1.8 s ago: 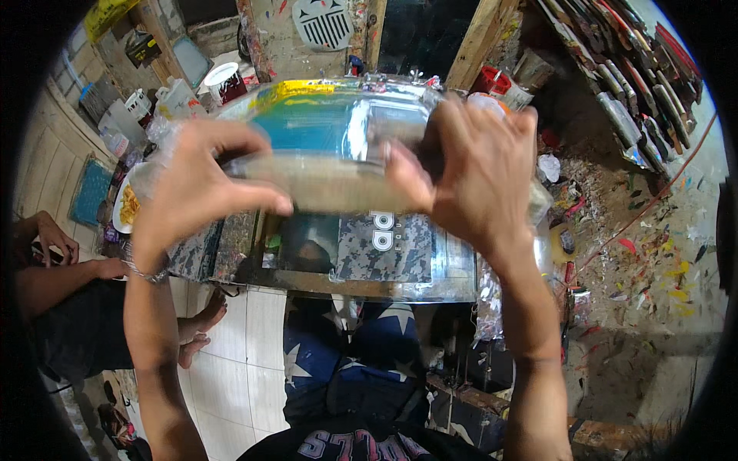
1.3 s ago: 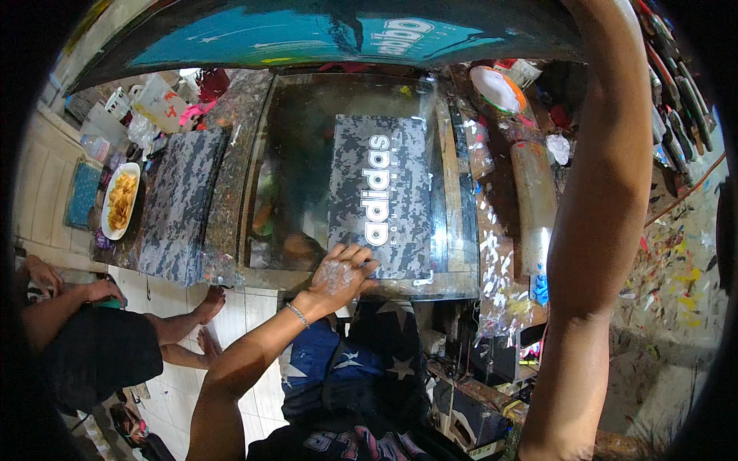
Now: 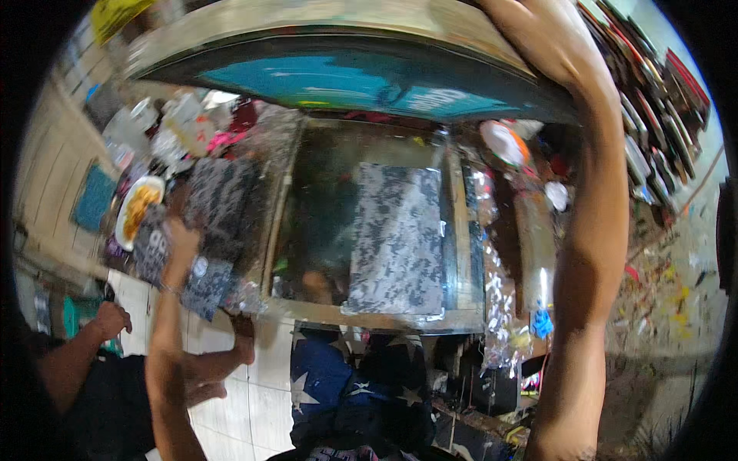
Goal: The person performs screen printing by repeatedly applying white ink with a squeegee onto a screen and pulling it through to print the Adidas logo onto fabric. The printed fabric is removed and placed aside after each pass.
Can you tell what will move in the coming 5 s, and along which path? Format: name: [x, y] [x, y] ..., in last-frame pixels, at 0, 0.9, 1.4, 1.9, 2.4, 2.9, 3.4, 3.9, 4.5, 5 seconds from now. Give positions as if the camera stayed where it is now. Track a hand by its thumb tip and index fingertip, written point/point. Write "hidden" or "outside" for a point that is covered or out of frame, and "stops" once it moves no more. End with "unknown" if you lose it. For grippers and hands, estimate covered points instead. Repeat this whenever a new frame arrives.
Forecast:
wooden screen printing frame with teal mesh: [346, 71] [412, 74] [414, 82] [415, 90] [356, 223] stops
small wooden squeegee: hidden hidden hidden hidden [393, 291] [396, 310] [403, 156] [394, 285] [399, 288] [400, 263]
gray camouflage fabric piece: [184, 265] [271, 246] [271, 246] hidden hidden hidden hidden hidden hidden hidden
left hand: [202, 213]/[191, 189] [346, 306]/[349, 255] unknown
right hand: outside/[509, 35] outside unknown

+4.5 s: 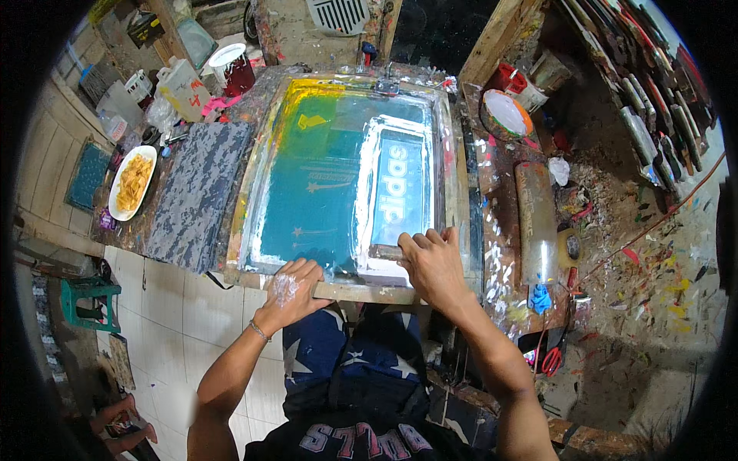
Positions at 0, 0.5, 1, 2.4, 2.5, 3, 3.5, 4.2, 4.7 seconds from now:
wooden screen printing frame with teal mesh: [348, 184] [348, 186] [347, 190] [377, 41] [367, 38] [339, 28] [360, 29] [370, 14] [360, 20]
small wooden squeegee: [395, 252] [397, 227] [398, 123] hidden hidden hidden hidden hidden hidden
gray camouflage fabric piece: hidden hidden hidden [399, 199] [397, 200] [270, 244] [143, 244] [138, 225] [138, 225]
left hand: [327, 304]/[316, 282] [325, 309]/[316, 288] [320, 318]/[312, 297] [366, 287]/[375, 270] [362, 288]/[375, 277] [244, 251]/[250, 238] [114, 206]/[109, 193] [238, 188]/[223, 171] [225, 185]/[223, 173]
right hand: [406, 258]/[405, 249] [408, 235]/[402, 224] [408, 129]/[403, 120] outside outside outside outside outside outside

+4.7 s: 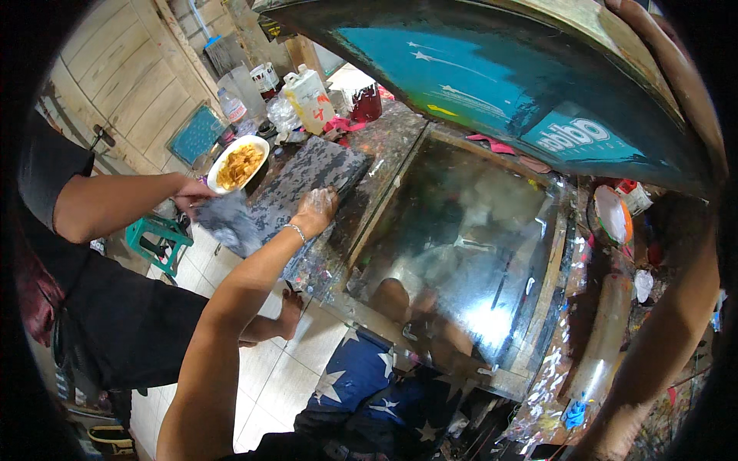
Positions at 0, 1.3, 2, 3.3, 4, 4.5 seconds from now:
wooden screen printing frame with teal mesh: [496, 92] [488, 79] [544, 106] [539, 96] [508, 91] [507, 108]
gray camouflage fabric piece: [306, 196] [309, 203] [441, 272] [442, 273] [442, 278] [436, 275]
stack of gray camouflage fabric pieces: [306, 201] [313, 206] [429, 273] [430, 277] [440, 273] [432, 272]
left hand: [329, 204]/[330, 192] [354, 223]/[352, 222] [489, 245]/[475, 228] [484, 259]/[488, 223] [443, 256]/[434, 218] [374, 304]/[366, 277]
right hand: [615, 7]/[622, 20] [608, 14]/[636, 60] outside/[650, 75] outside/[620, 28] [604, 2]/[641, 61] outside/[633, 42]

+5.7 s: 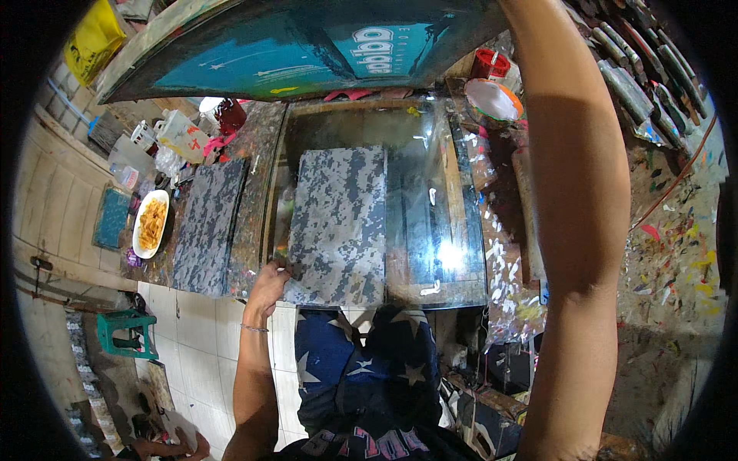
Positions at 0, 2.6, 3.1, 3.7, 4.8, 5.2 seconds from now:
wooden screen printing frame with teal mesh: [311, 52] hidden hidden [319, 57] [306, 174] [340, 205]
small wooden squeegee: hidden hidden hidden hidden [358, 188] [386, 244]
gray camouflage fabric piece: [338, 226] [385, 213] [386, 214] [385, 214] [385, 214] hidden
stack of gray camouflage fabric pieces: [338, 228] [385, 216] [386, 216] [385, 217] [385, 217] hidden
left hand: [287, 274]/[290, 269] [335, 253]/[329, 245] [341, 248]/[323, 208] [346, 262]/[336, 212] [245, 244]/[237, 197] [322, 317]/[312, 296]

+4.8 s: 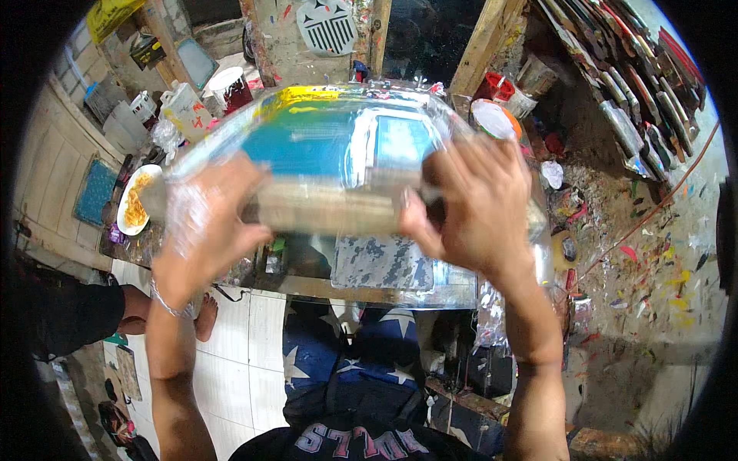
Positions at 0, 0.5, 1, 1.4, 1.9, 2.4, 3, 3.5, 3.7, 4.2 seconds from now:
wooden screen printing frame with teal mesh: [344, 161] [344, 201] stops
small wooden squeegee: [394, 182] [386, 243] [395, 182] [392, 134] [389, 274] [391, 263] [371, 197] [399, 123] [385, 123] [374, 271]
left hand: [260, 226]/[264, 175] [315, 312]/[307, 289] [313, 320]/[306, 299] [312, 326]/[304, 306] [315, 315]/[308, 293] [318, 311]/[311, 287] [315, 316]/[310, 292] [315, 327]/[307, 304] [314, 330]/[306, 308] [314, 323]/[306, 304]
right hand: [403, 204]/[439, 174] [397, 253]/[401, 239] [405, 185]/[402, 178] [397, 137]/[398, 128] [402, 277]/[399, 269] [403, 265]/[404, 258] [381, 203]/[379, 199] [402, 133]/[406, 119] [386, 135]/[387, 121] [393, 272]/[381, 263]

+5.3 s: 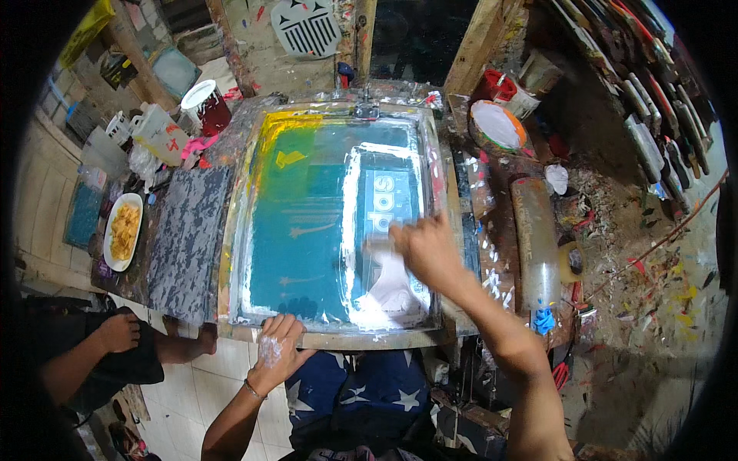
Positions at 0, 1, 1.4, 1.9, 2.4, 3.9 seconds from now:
wooden screen printing frame with teal mesh: [339, 224] [337, 227] [286, 113] [331, 78] [305, 81] [363, 57]
small wooden squeegee: [387, 245] [388, 308] hidden hidden hidden hidden
gray camouflage fabric piece: hidden hidden [387, 280] [386, 243] [374, 257] [226, 295]
left hand: [314, 352]/[302, 334] [309, 347]/[291, 324] [280, 252]/[251, 228] [372, 319]/[379, 303] [338, 312]/[346, 301] [343, 313]/[338, 258]
right hand: [401, 239]/[398, 232] [401, 324]/[406, 298] [404, 2]/[478, 39] outside/[531, 24] outside/[512, 17] outside

